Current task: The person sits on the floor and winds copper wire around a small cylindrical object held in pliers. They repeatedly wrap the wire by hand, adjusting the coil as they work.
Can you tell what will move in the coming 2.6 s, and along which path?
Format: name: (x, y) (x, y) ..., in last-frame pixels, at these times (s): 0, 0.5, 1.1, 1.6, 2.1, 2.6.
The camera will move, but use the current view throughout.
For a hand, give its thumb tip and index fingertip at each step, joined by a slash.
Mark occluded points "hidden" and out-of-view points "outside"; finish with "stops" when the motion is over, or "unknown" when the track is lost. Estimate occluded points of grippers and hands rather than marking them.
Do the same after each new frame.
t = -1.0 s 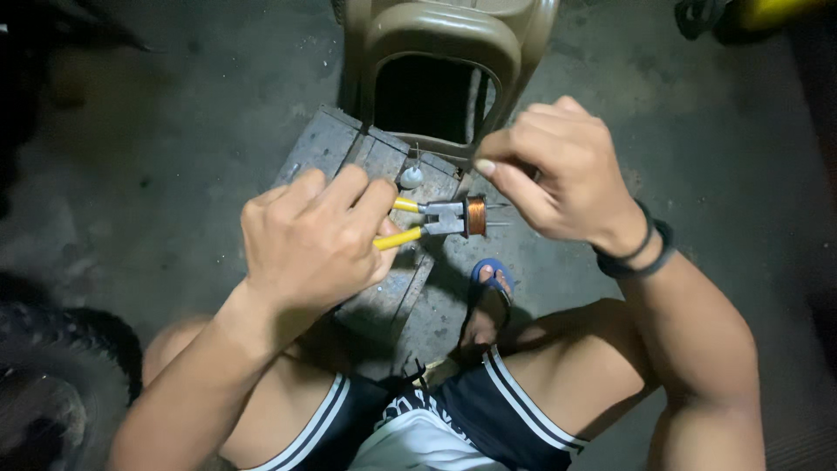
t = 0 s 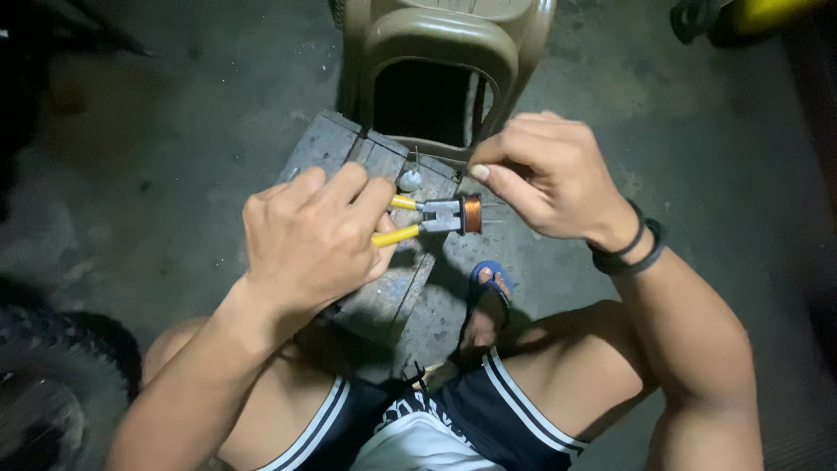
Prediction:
yellow-handled pliers: (421, 217) (409, 191) (419, 221) (410, 198) (422, 215) (422, 188)
small bobbin wound with copper wire: (472, 213) (458, 184) (472, 218) (459, 190) (474, 211) (470, 186)
left hand: (379, 203)/(369, 206) (363, 180)/(356, 192) (385, 207)/(366, 209) (366, 186)/(354, 200) (384, 200)/(370, 206) (393, 174)/(369, 180)
right hand: (476, 167)/(478, 175) (465, 228)/(473, 235) (469, 178)/(467, 183) (490, 233)/(484, 240) (477, 199)/(476, 202) (504, 194)/(490, 209)

